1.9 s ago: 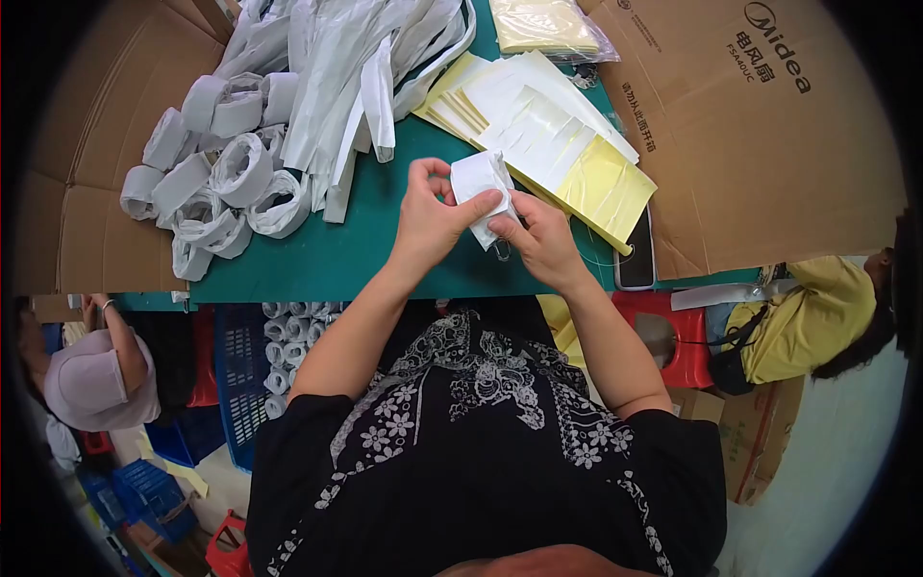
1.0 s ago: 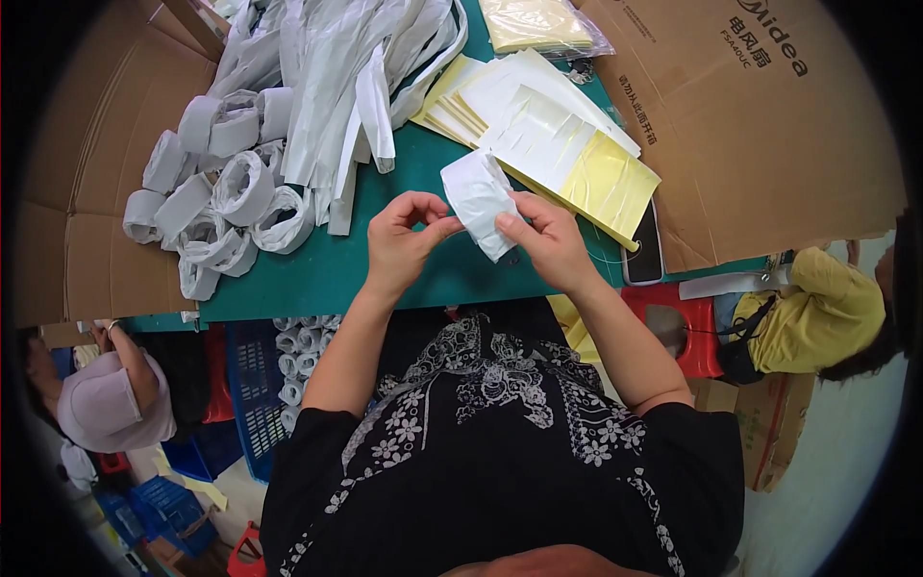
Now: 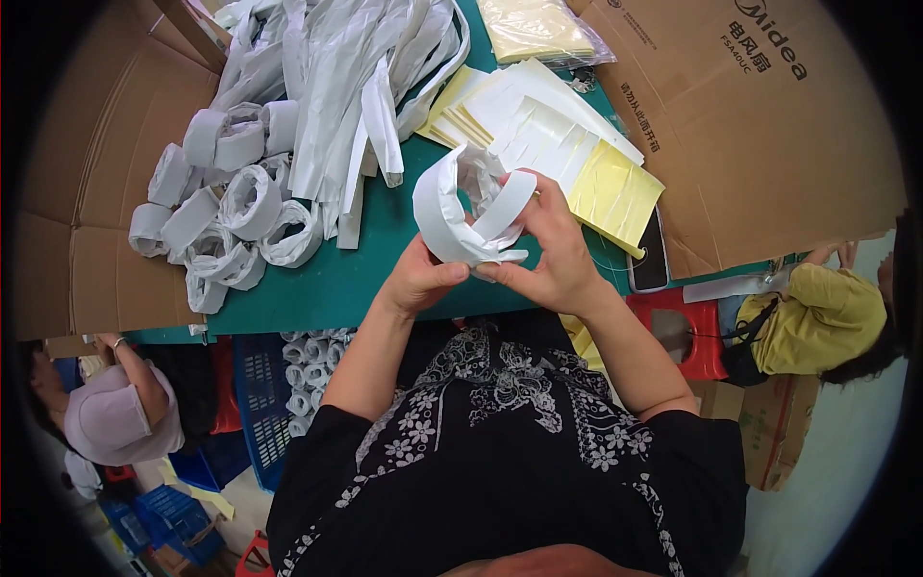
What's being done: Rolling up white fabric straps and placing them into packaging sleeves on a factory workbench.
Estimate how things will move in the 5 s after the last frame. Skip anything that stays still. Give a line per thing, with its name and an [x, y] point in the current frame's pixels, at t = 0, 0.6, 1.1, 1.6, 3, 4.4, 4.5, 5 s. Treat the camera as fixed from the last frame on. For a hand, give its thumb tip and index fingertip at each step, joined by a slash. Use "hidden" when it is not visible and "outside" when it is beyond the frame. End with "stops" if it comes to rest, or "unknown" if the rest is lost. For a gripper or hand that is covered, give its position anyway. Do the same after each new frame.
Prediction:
white paper-wrapped strap: [464, 209] [466, 242] [485, 289] [474, 276] [221, 184] stops
white sticker strip: [505, 205] [482, 203] [485, 282] [470, 272] hidden hidden hidden hidden
left hand: [467, 268]/[484, 214] [475, 246]/[470, 220] [466, 294]/[483, 279] [452, 291]/[464, 272] [211, 148]/[204, 139] [480, 258]/[495, 274] [456, 257]/[487, 275] [421, 321]/[434, 292]
right hand: [487, 266]/[501, 204] [488, 271]/[471, 237] [492, 288]/[479, 277] [472, 253]/[470, 271] [443, 144]/[440, 165] [465, 200]/[466, 203] [466, 190]/[467, 194] [467, 178]/[464, 177]

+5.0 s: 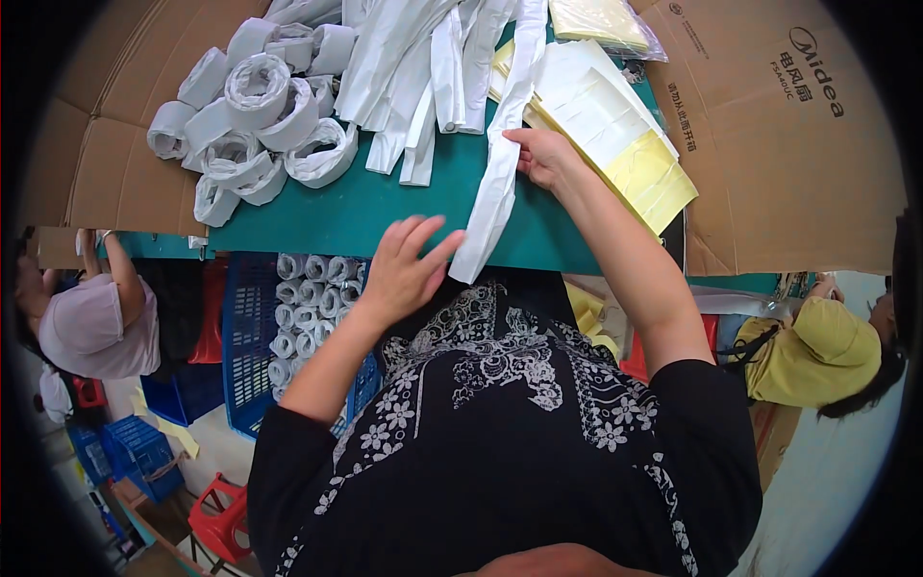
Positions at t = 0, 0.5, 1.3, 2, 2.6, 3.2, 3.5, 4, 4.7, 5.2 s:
white paper-wrapped strap: [508, 130] [505, 149] [496, 188] [494, 224] [491, 233] [517, 195] [529, 199] [512, 208] [523, 198] [503, 186]
left hand: [436, 265]/[458, 234] [487, 266]/[508, 261] [500, 192]/[508, 202] [497, 224]/[512, 231] [483, 229]/[505, 234] [462, 212]/[463, 204] [508, 237]/[526, 202] [501, 238]/[502, 227] [511, 250]/[521, 212] [500, 195]/[503, 204]
right hand: [504, 134]/[500, 134] [498, 135]/[491, 136] [519, 170]/[497, 162] [517, 220]/[503, 218] [502, 231]/[493, 229] [521, 201]/[512, 200] [528, 206]/[509, 206] [526, 207]/[510, 165] [521, 178]/[494, 174] [510, 201]/[496, 153]

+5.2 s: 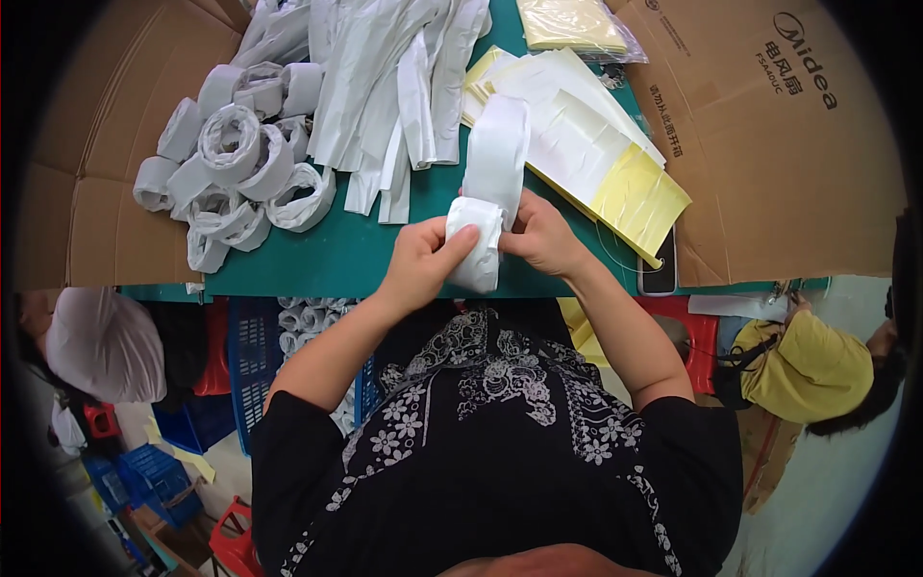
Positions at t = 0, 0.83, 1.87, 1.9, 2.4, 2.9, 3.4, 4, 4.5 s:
white paper-wrapped strap: [479, 224] [471, 214] [511, 202] [511, 201] [513, 198] [512, 183] [545, 175] [539, 182] [666, 144]
left hand: [475, 235]/[481, 241] [484, 207]/[488, 194] [490, 247]/[498, 234] [490, 244]/[492, 232] [500, 222]/[502, 207] [478, 221]/[484, 212] [491, 268]/[502, 256] [517, 186]/[540, 174] [595, 165]/[581, 161]
right hand: [487, 238]/[471, 189] [510, 197]/[513, 163] [511, 215]/[505, 216] [511, 215]/[506, 216] [500, 208]/[495, 225] [507, 197]/[497, 215] [558, 179]/[541, 183] [541, 237]/[554, 214] [688, 177]/[672, 155]

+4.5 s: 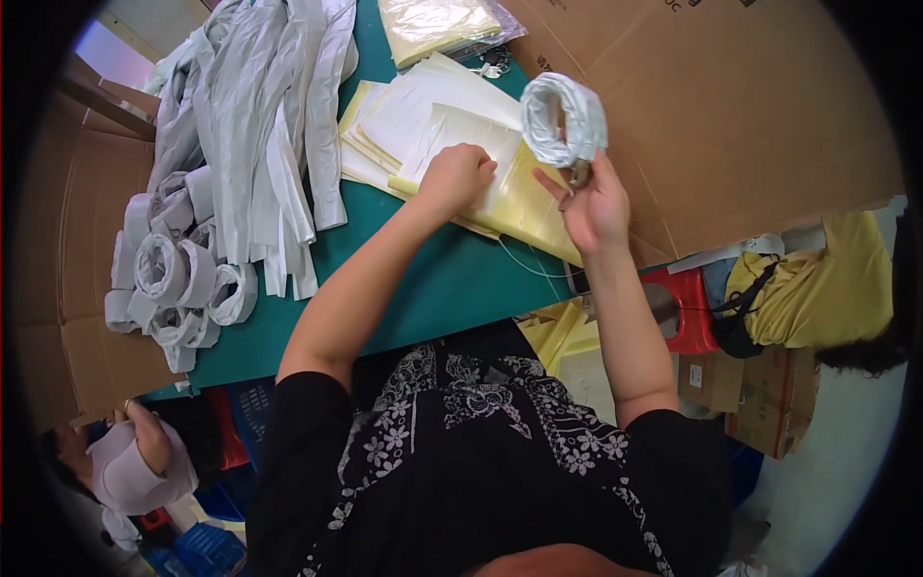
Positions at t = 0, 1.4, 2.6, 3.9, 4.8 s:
white paper-wrapped strap: [562, 121] [531, 109] [393, 211] [367, 241] [382, 296]
white sticker strip: hidden [228, 177] [375, 262] [389, 240] [360, 249]
left hand: [496, 169]/[483, 168] [218, 206]/[234, 214] [367, 270]/[344, 271] [345, 292]/[296, 255] [373, 292]/[380, 277]
right hand: [598, 151]/[574, 130] [557, 127]/[544, 118] [415, 244]/[418, 223] [390, 281]/[391, 254] [379, 291]/[388, 284]

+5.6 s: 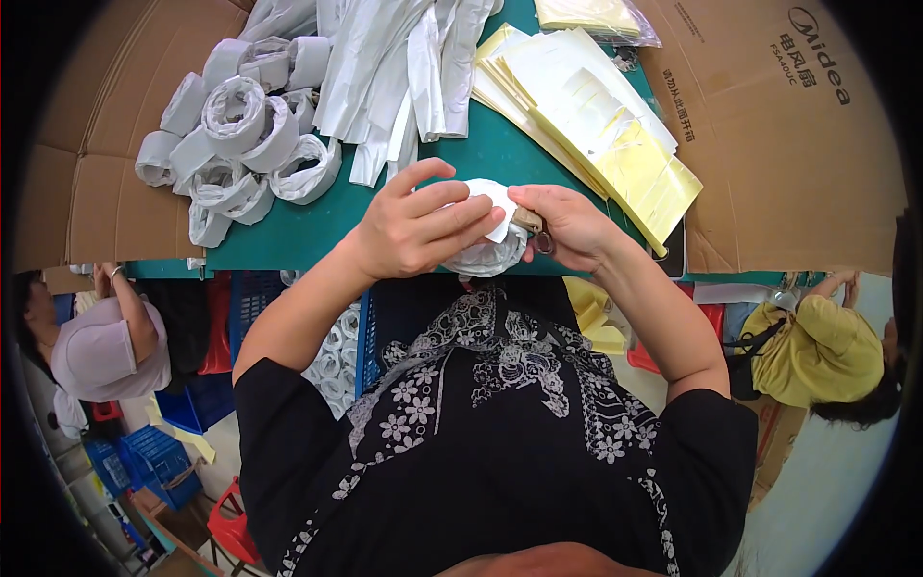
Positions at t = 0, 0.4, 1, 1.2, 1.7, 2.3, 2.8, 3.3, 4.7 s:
white paper-wrapped strap: [486, 231] [481, 242] [159, 79] [183, 103] stops
white paper-wrapped strap: hidden hidden hidden hidden [470, 24] [482, 83] [486, 128] [485, 128] [486, 163]
left hand: [485, 240]/[491, 215] [473, 249]/[466, 232] [138, 57]/[132, 71] [162, 80]/[155, 91] [488, 129]/[480, 97] [455, 168]/[489, 153] [434, 261]/[445, 238] [459, 299]/[459, 294] [479, 245]/[481, 238]
right hand: [510, 187]/[494, 213] [495, 203]/[481, 225] [489, 188]/[476, 197] [503, 180]/[507, 162] [467, 77]/[485, 77] [478, 76]/[469, 77] [484, 118]/[479, 122] [478, 122]/[480, 119] [487, 147]/[481, 140]

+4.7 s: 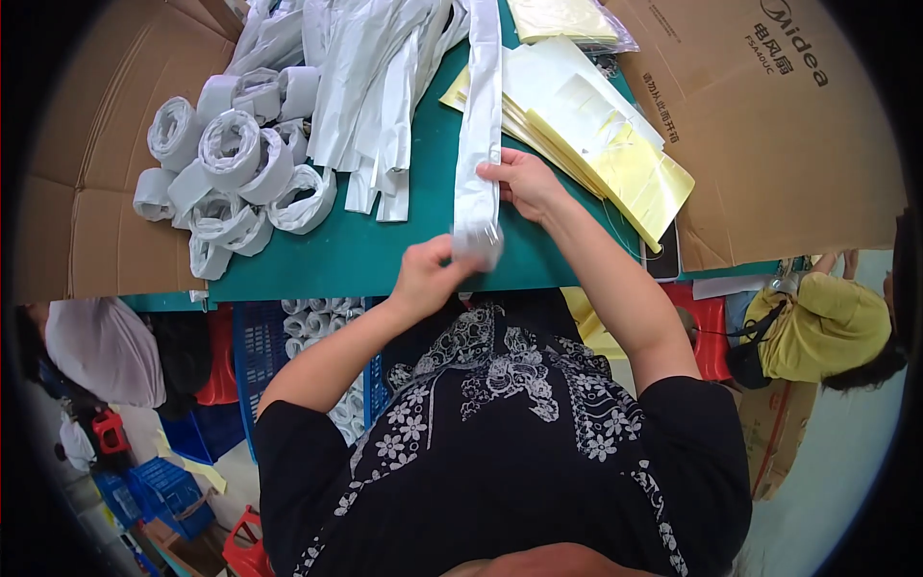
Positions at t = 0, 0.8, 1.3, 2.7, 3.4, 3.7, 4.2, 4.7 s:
white paper-wrapped strap: [479, 180] [485, 218] [497, 242] [498, 215] [478, 220] [511, 213] [561, 215] [673, 102]
left hand: [477, 261]/[478, 254] [452, 203]/[473, 223] [490, 290]/[499, 280] [489, 237]/[487, 220] [472, 215]/[487, 211] [507, 219]/[517, 223] [561, 254]/[565, 223] [589, 144]/[586, 147]
right hand: [479, 165]/[472, 158] [488, 225]/[487, 231] [507, 225]/[485, 208] [497, 213]/[485, 202] [490, 212]/[481, 188] [527, 203]/[524, 190] [571, 239]/[567, 230] [713, 120]/[685, 94]

